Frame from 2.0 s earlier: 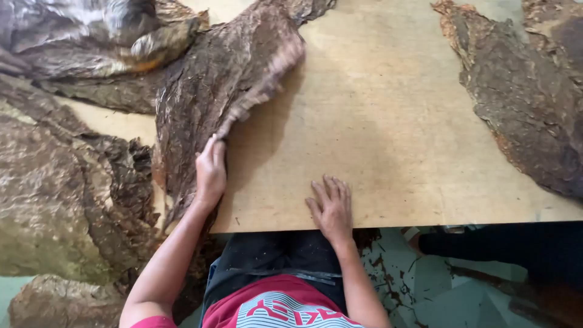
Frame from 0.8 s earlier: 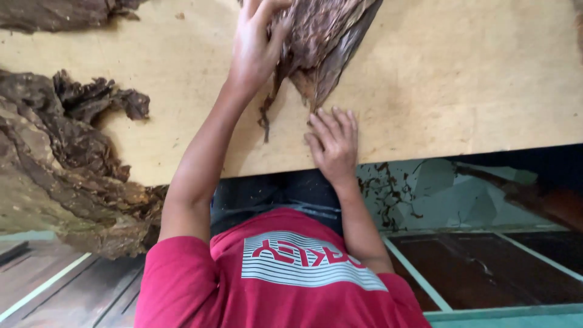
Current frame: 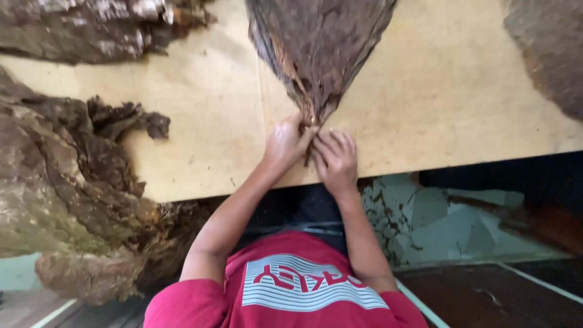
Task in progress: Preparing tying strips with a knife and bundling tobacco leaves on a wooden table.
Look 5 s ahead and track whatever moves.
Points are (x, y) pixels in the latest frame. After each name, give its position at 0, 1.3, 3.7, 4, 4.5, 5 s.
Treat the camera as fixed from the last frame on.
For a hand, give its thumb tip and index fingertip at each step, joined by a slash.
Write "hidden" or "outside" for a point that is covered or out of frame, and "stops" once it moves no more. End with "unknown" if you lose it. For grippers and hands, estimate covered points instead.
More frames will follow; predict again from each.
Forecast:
bunch of dried brown tobacco leaves: (321, 32) (311, 9) outside outside outside (317, 47)
left hand: (316, 130)/(307, 127) (238, 103)/(226, 95) unknown
right hand: (311, 149)/(313, 139) (312, 150)/(313, 142) (348, 99)/(348, 86) (327, 109)/(333, 101) (330, 105)/(339, 102) (316, 114)/(325, 115)

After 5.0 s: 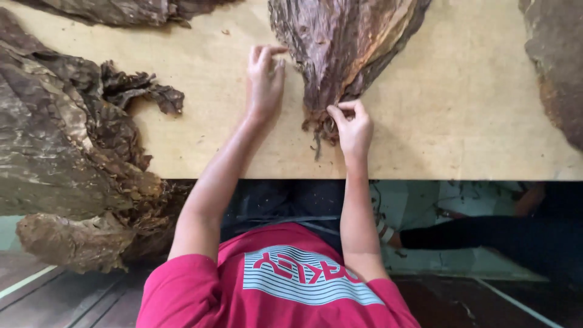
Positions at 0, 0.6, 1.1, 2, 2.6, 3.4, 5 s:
bunch of dried brown tobacco leaves: (344, 36) outside outside outside outside (467, 41) (467, 41)
left hand: (282, 62)/(287, 51) (290, 71)/(292, 68) (288, 71)/(291, 67) (300, 74)/(303, 68) (295, 76)/(300, 72) (297, 77)/(302, 71) (317, 78)/(330, 50)
right hand: (331, 107)/(339, 109) (340, 108)/(342, 107) (338, 109)/(339, 107) (334, 111)/(333, 86) (453, 116)/(460, 95) (383, 118)/(394, 103) (442, 151)/(452, 154)

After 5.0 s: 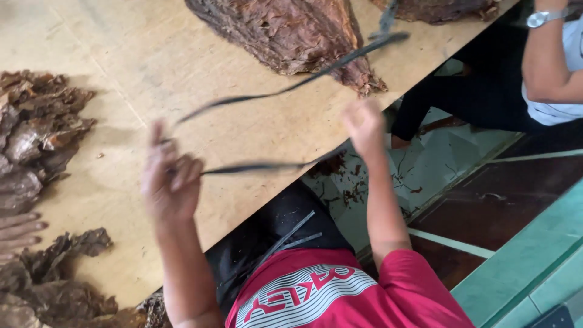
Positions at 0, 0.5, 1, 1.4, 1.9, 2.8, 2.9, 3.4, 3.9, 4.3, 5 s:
bunch of dried brown tobacco leaves: (287, 29) (264, 16) (221, 37) (212, 79) (205, 73) outside outside outside outside hidden hidden
long grey plastic tying strip: (241, 168) outside outside (204, 202) (206, 182) outside outside (91, 253) (232, 165) (218, 165) (281, 146)
left hand: (165, 155)/(159, 128) outside (90, 229)/(68, 216) (176, 118)/(192, 119) (193, 83)/(162, 62) outside outside (193, 256)/(209, 237) (169, 244)/(175, 223) (54, 265)/(33, 266) (98, 197)/(97, 169)
right hand: (333, 116)/(342, 113) (333, 84)/(332, 69) (263, 136)/(257, 123) (289, 180)/(286, 161) (271, 202)/(278, 162) (155, 252)/(142, 231) (165, 256)/(153, 247) (192, 231)/(174, 243) (237, 160)/(222, 160) (272, 119)/(268, 115) (369, 125)/(368, 115)

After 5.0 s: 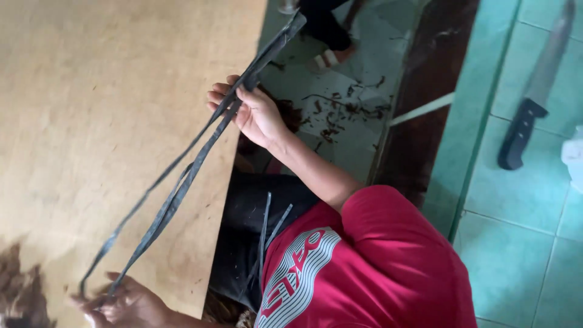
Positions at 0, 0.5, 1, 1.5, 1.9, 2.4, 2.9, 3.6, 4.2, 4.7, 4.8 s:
long grey plastic tying strip: (191, 164) (228, 154) (227, 159) (221, 166) (234, 157) (273, 123) (259, 116) (261, 112) (180, 107) (144, 152) (136, 161)
large knife with black handle: (539, 91) (539, 91) (539, 91) (539, 91) hidden hidden hidden hidden hidden (530, 66) (531, 65)
left hand: (90, 319)/(71, 300) (136, 265)/(103, 287) (120, 283)/(100, 278) (122, 297)/(125, 296) (101, 313)/(101, 305) (138, 237)/(96, 240) (89, 222)/(57, 227) (234, 179)/(222, 169) (156, 151)/(158, 152) unknown
right hand: (238, 87)/(228, 81) (303, 79)/(301, 71) (294, 65)/(293, 53) (272, 71)/(266, 64) (277, 75)/(276, 67) (299, 72)/(302, 69) (285, 56)/(280, 47) (309, 48)/(304, 40) (461, 75)/(464, 61) (508, 92)/(534, 98) (502, 95)/(532, 96)

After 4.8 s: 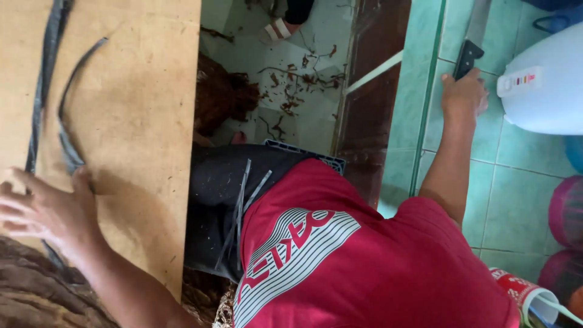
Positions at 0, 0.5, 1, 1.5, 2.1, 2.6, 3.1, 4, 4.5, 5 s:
long grey plastic tying strip: (38, 118) (38, 118) (38, 118) (38, 118) (33, 273) (67, 272) (57, 272) (48, 270) (69, 252) (57, 230)
large knife with black handle: (474, 41) (487, 42) (231, 62) (119, 125) (174, 155) (86, 182) (77, 187) (83, 215) (59, 196) (42, 181)
left hand: (81, 170)/(8, 172) (126, 158)/(68, 149) (71, 218)/(42, 216) (77, 228)/(71, 231) (67, 203)/(66, 214) (110, 210)/(105, 212) (108, 212)/(109, 210) (157, 200)/(159, 195) (96, 180)/(118, 188) (115, 188)/(128, 190)
right hand: (448, 72)/(474, 72) (473, 58)/(478, 64) (275, 74)/(278, 60) (210, 142)/(200, 137) (234, 138)/(230, 140) (138, 176)/(140, 170) (116, 192)/(134, 179) (143, 176)/(171, 203) (172, 164)/(166, 139) (136, 150)/(144, 128)

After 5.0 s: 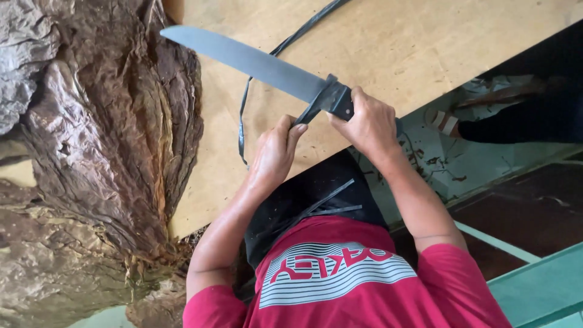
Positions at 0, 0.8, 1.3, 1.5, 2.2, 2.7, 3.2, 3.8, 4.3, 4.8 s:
long grey plastic tying strip: (244, 105) (262, 74) (208, 101) (207, 112) (207, 112) (209, 95) (196, 74) (191, 77) (273, 123) (276, 130)
large knife with black handle: (282, 76) (345, 46) (373, 48) (375, 44) (429, 45) (392, 59) (398, 2) (331, 122) (276, 75) (263, 83)
short cut piece of grey plastic strip: hidden hidden (287, 87) (230, 54) (338, 42) stops
left hand: (305, 126)/(302, 132) (259, 115)/(270, 130) (292, 110)/(275, 84) (256, 80)/(259, 63) (261, 61)/(261, 45) (219, 89)/(207, 80) (203, 83)/(206, 78) (198, 87)/(202, 84) (247, 145)/(254, 137) (277, 144)/(275, 126)
right hand: (329, 114)/(352, 109) (385, 81)/(396, 75) (379, 80)/(393, 85) (379, 80)/(395, 84) (403, 76)/(410, 89) (370, 100)/(370, 101) (367, 43)/(365, 38) (343, 146)/(336, 137) (283, 104)/(290, 106) (275, 117)/(287, 114)

